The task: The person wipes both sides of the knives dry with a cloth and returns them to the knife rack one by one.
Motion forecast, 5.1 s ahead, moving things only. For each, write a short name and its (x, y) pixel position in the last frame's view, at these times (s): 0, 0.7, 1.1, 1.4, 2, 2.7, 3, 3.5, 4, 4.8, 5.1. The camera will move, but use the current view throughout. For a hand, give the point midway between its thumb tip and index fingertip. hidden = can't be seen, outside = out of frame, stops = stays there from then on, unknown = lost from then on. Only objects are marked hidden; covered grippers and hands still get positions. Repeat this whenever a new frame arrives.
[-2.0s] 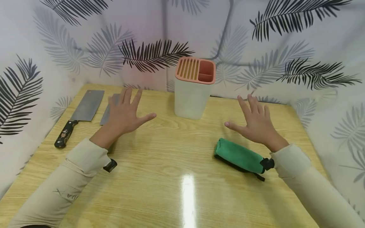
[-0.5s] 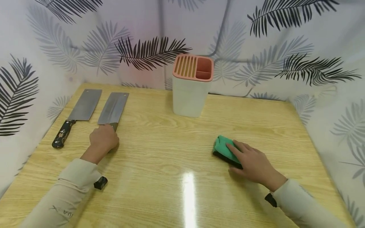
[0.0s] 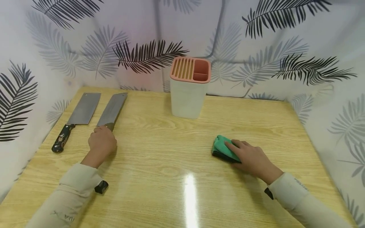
cleaver with olive-green handle: (109, 118) (113, 103) (120, 103) (128, 102) (144, 99) (169, 111) (176, 116) (186, 117) (183, 114) (190, 119) (186, 116)
green cloth with black trim: (229, 151) (229, 150) (228, 150) (228, 150) (228, 150) (231, 141) (230, 125) (210, 93) (184, 111) (194, 81) (186, 104)
left hand: (112, 132) (116, 125) (122, 128) (130, 126) (148, 128) (162, 138) (169, 139) (178, 140) (178, 137) (183, 143) (182, 139)
right hand: (226, 151) (228, 151) (227, 148) (228, 145) (228, 148) (232, 140) (232, 125) (220, 95) (183, 117) (194, 94) (187, 115)

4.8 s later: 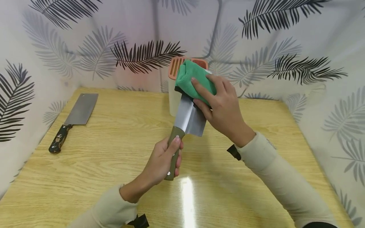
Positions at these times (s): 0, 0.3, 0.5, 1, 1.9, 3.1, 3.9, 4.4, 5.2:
cleaver with olive-green handle: (189, 118) (185, 115) (185, 112) (189, 117) (188, 111) (190, 116) (189, 111) (194, 117) (183, 101)
green cloth with black trim: (193, 80) (185, 103) (183, 110) (194, 77) (191, 81) (194, 79) (187, 103) (209, 68) (178, 113)
left hand: (182, 142) (181, 138) (183, 140) (187, 145) (184, 140) (185, 144) (184, 141) (187, 147) (169, 125)
right hand: (192, 93) (186, 113) (185, 117) (195, 88) (195, 90) (194, 91) (188, 110) (205, 77) (181, 120)

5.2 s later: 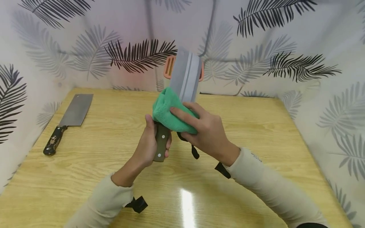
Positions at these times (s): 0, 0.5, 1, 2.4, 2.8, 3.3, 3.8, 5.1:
cleaver with olive-green handle: (179, 101) (180, 92) (189, 98) (190, 102) (191, 105) (184, 100) (187, 103) (180, 92)
green cloth with black trim: (173, 113) (171, 124) hidden (194, 83) (196, 79) (182, 105) (191, 77) (174, 115)
left hand: (165, 125) (164, 122) (172, 124) (183, 123) (188, 131) (183, 130) (177, 125) (172, 118)
right hand: (177, 119) (168, 129) unknown

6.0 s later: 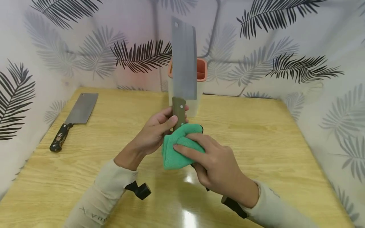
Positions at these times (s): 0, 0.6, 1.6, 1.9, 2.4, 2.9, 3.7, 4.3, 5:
cleaver with olive-green handle: (184, 84) (200, 105) (193, 101) (201, 111) (203, 111) (200, 108) (229, 122) (217, 118) (212, 110)
green cloth with black trim: (182, 147) (204, 81) (192, 101) (207, 69) (209, 72) (203, 82) (231, 78) (255, 61) (237, 65)
left hand: (184, 112) (199, 132) (200, 131) (203, 140) (206, 140) (203, 138) (215, 155) (210, 150) (211, 142)
right hand: (186, 144) (203, 86) (190, 101) (201, 76) (206, 78) (203, 85) (228, 66) (251, 53) (229, 76)

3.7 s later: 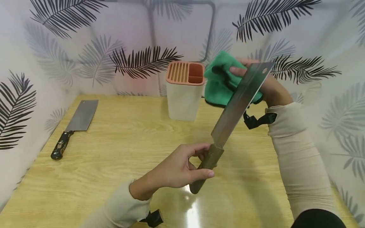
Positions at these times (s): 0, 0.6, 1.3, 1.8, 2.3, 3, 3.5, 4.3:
cleaver with olive-green handle: (227, 125) (215, 121) (210, 113) (212, 113) (214, 116) (208, 103) (200, 101) (196, 108)
green cloth with black trim: (228, 81) (250, 65) (233, 69) (240, 70) (237, 68) (216, 82) (195, 138) (214, 98)
left hand: (214, 158) (209, 154) (209, 145) (212, 145) (212, 144) (205, 130) (197, 135) (206, 139)
right hand: (225, 70) (246, 56) (225, 80) (239, 75) (230, 84) (211, 87) (196, 137) (214, 100)

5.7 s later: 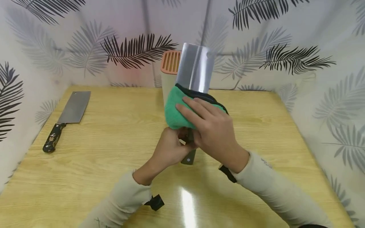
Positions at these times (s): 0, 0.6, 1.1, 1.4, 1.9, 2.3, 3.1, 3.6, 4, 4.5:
cleaver with olive-green handle: (190, 103) (194, 110) (195, 110) (184, 100) (191, 107) (187, 89) (179, 89) (173, 84) (172, 82) (175, 84)
green cloth with black trim: hidden (194, 91) (203, 66) (183, 109) (198, 67) (188, 119) (188, 141) (187, 122) (189, 149) (188, 124)
left hand: (198, 135) (199, 139) (198, 137) (191, 132) (195, 133) (189, 126) (186, 118) (182, 117) (184, 113) (182, 117)

